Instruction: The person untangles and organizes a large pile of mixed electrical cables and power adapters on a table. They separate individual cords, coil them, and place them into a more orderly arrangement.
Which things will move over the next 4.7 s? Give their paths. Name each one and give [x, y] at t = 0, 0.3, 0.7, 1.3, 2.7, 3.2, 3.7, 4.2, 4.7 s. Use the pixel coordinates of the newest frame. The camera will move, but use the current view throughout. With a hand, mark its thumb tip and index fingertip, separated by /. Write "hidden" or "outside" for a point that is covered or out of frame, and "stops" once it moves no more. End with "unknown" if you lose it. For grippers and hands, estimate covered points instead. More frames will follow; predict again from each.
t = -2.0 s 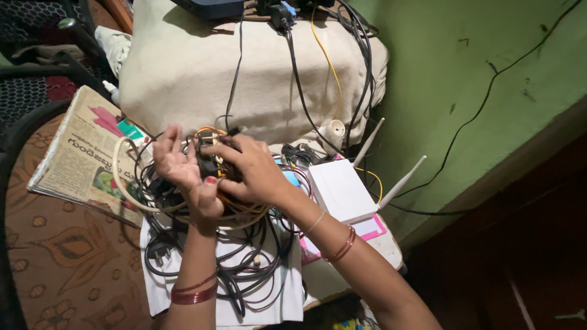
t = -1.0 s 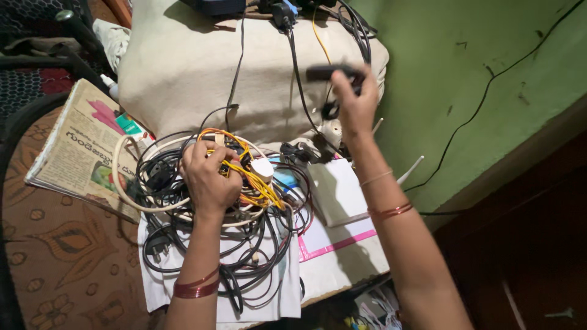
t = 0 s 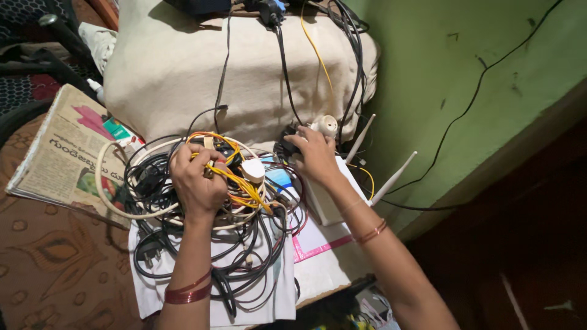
yellow cable with white plug: [235, 176] [227, 182] [217, 172] [289, 89] [277, 152] stops
thick cream cable with beige plug: [126, 206] [126, 206] [126, 206] [126, 206] [126, 206] [126, 206] [148, 207] [169, 200] [171, 178]
black plug-in charger with thin cord: hidden hidden hidden [243, 155] [256, 165] [249, 169] [259, 139] [250, 174] [248, 164]
left hand: [222, 162]/[220, 159] [198, 162]/[199, 139] [193, 164]/[188, 133] [258, 178]/[227, 129] [248, 173]/[254, 151] [189, 158]/[177, 141] [240, 165]/[231, 148] [227, 153]/[221, 149] [252, 163]/[242, 149]
right hand: [298, 158]/[289, 139] [252, 163]/[243, 139] [230, 181]/[216, 145] [309, 96]/[338, 54] [306, 214]/[302, 204] [247, 186]/[244, 158] [254, 158]/[258, 132] [274, 171]/[264, 162] [265, 101]/[264, 90]

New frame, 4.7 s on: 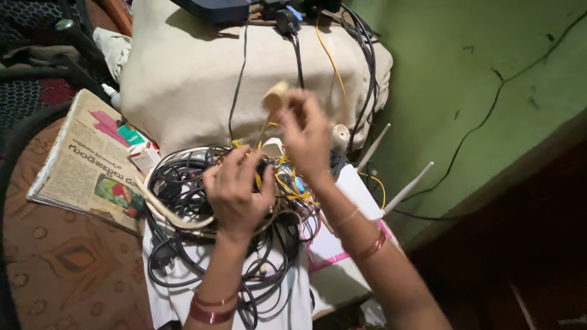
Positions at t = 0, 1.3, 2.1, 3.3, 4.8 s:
thick cream cable with beige plug: [202, 188] [223, 155] [234, 152] [236, 155] [228, 153]
black plug-in charger with thin cord: [263, 171] [269, 156] stops
left hand: [267, 169]/[258, 155] [278, 165]/[264, 145] [276, 167]/[271, 150] [262, 153]/[262, 150] [261, 153]/[261, 150]
right hand: [283, 107]/[283, 95] [303, 36]/[320, 20] [301, 41]/[318, 22] [301, 42]/[316, 22] [290, 28]/[302, 25]

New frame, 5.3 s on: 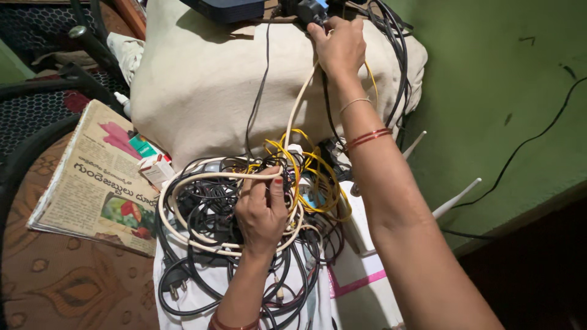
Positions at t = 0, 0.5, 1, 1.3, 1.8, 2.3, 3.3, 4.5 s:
yellow cable with white plug: [310, 176] [310, 176] [310, 176] [310, 176] [310, 176] [310, 176] [319, 144] [308, 162]
thick cream cable with beige plug: [240, 179] [237, 178] [227, 182] [228, 180] [236, 187] [237, 187] [265, 175] [257, 192]
black plug-in charger with thin cord: [284, 184] [284, 184] [284, 184] [284, 184] [284, 184] [284, 184] [313, 168] hidden
tangled bundle of mixed cables: [234, 225] [234, 225] [234, 225] [234, 225] [234, 225] [234, 225] [248, 225] [246, 225]
left hand: [277, 177]/[275, 171] [260, 178]/[259, 171] [256, 180]/[255, 173] [257, 180]/[255, 174] [260, 182]/[261, 181] [251, 181]/[255, 174] [218, 193]/[204, 182] [246, 188]/[249, 188]
right hand: [310, 28]/[327, 27] [269, 28]/outside [228, 23]/outside [220, 27]/outside [298, 68]/[310, 52] [330, 148]/[335, 140] [336, 157]/[338, 147] [325, 193]/[322, 183]

